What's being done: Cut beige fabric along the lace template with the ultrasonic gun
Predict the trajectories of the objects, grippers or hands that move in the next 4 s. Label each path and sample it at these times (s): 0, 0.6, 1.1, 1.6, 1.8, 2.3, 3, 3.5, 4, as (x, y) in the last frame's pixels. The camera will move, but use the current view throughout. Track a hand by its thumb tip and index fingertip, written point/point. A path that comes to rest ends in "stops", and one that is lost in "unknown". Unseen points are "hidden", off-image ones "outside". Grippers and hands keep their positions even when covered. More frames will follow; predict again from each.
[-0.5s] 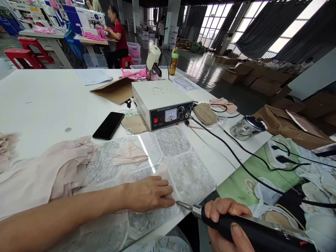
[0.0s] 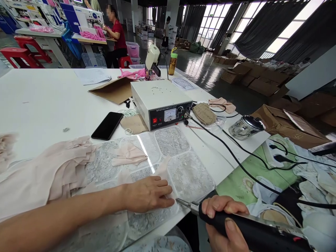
black ultrasonic gun: (247, 230) (260, 234) (244, 225) (239, 221) (237, 219) (237, 220) (238, 218) (241, 213) (242, 214)
left hand: (168, 200)/(172, 202) (166, 197)/(174, 196) stops

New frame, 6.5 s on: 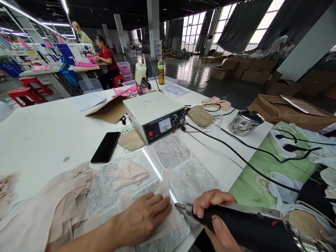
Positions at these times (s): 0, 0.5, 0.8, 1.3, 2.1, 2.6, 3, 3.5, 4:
black ultrasonic gun: (244, 225) (233, 218) (234, 217) (230, 214) outside (256, 249) (252, 243) (254, 240) hidden
sheer beige fabric panel: (164, 192) (163, 191) (163, 192) (165, 193) (170, 240) (169, 237) (168, 236) (167, 237) (165, 242)
left hand: (163, 214)/(172, 208) (164, 215)/(172, 209) (164, 218)/(172, 210) (165, 219)/(173, 211) (164, 229)/(173, 219) (163, 227)/(171, 219) stops
right hand: (218, 212)/(215, 209) (204, 204)/(206, 204) (206, 203)/(206, 201) (197, 199)/(200, 199) (226, 238)/(224, 230) (229, 237)/(224, 232) (230, 225)/(222, 228) (234, 223)/(225, 220) unknown

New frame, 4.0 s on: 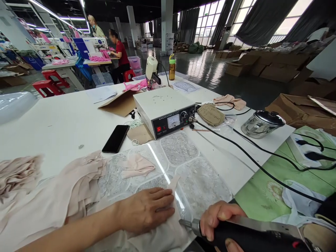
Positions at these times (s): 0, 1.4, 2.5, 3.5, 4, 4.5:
black ultrasonic gun: hidden (238, 218) (232, 204) outside hidden hidden
sheer beige fabric panel: (168, 231) (166, 229) (164, 227) (156, 231) (145, 243) outside
left hand: (167, 218)/(174, 212) (168, 219)/(174, 213) (167, 219)/(172, 213) (152, 245)/(143, 240) (137, 237)/(136, 240) (100, 247)/(104, 242)

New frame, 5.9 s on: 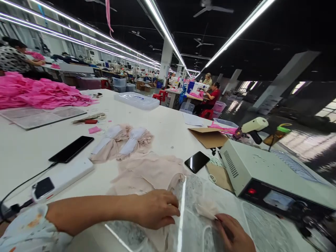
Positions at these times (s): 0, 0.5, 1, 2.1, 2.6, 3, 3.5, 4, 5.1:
sheer beige fabric panel: (155, 231) (148, 211) stops
sheer beige fabric strip: hidden (220, 220) (244, 218) (213, 224) (232, 199) (209, 227) outside outside outside
left hand: (174, 222)/(178, 218) (221, 204)/(219, 210) (250, 224)/(237, 226) (203, 214)/(203, 224) (223, 179)/(222, 184) (193, 214)/(195, 223) outside outside outside

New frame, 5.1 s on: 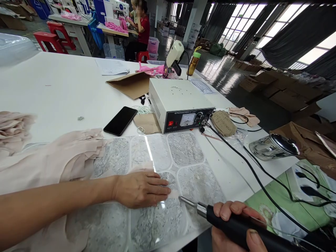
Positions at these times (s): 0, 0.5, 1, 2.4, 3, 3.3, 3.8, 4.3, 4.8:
black ultrasonic gun: (252, 232) (250, 229) (244, 223) (242, 226) (242, 225) (242, 226) (243, 225) (234, 220) (241, 224)
left hand: (160, 205)/(167, 201) (159, 204)/(167, 202) (159, 205)/(168, 203) (158, 205)/(163, 204) (157, 204)/(162, 203) (157, 203)/(161, 201) stops
right hand: (253, 226)/(246, 216) (247, 223)/(244, 218) (238, 213)/(238, 211) (239, 218)/(237, 211) (240, 219)/(237, 211) (241, 220)/(238, 211) (239, 217)/(238, 209) (225, 211)/(226, 204) (235, 216)/(234, 208)

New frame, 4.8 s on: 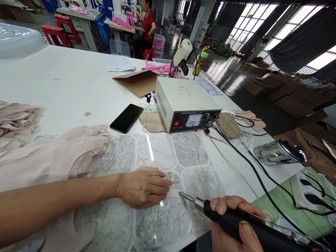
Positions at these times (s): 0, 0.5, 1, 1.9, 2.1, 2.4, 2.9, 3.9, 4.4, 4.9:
black ultrasonic gun: (251, 228) (244, 224) (242, 224) (255, 238) (265, 242) (280, 229) (296, 221) (284, 211) (272, 206) (263, 219)
sheer beige fabric strip: (166, 189) (166, 188) (165, 189) (158, 189) (151, 192) (142, 191) (149, 185) (147, 180) (144, 183) (143, 184)
left hand: (162, 202)/(163, 200) (163, 202)/(163, 201) (162, 201)/(164, 200) (162, 204)/(167, 202) (162, 197)/(167, 196) (168, 190)/(173, 189) (170, 188)/(178, 187) (166, 189)/(178, 189) (166, 189)/(172, 189) (162, 189)/(170, 189)
right hand: (243, 220)/(242, 212) (233, 213)/(234, 206) (233, 214)/(233, 210) (241, 223)/(243, 218) (241, 219)/(245, 214) (250, 205)/(254, 200) (256, 196)/(254, 190) (254, 192)/(253, 186) (250, 189)/(250, 183) (245, 205)/(243, 196)

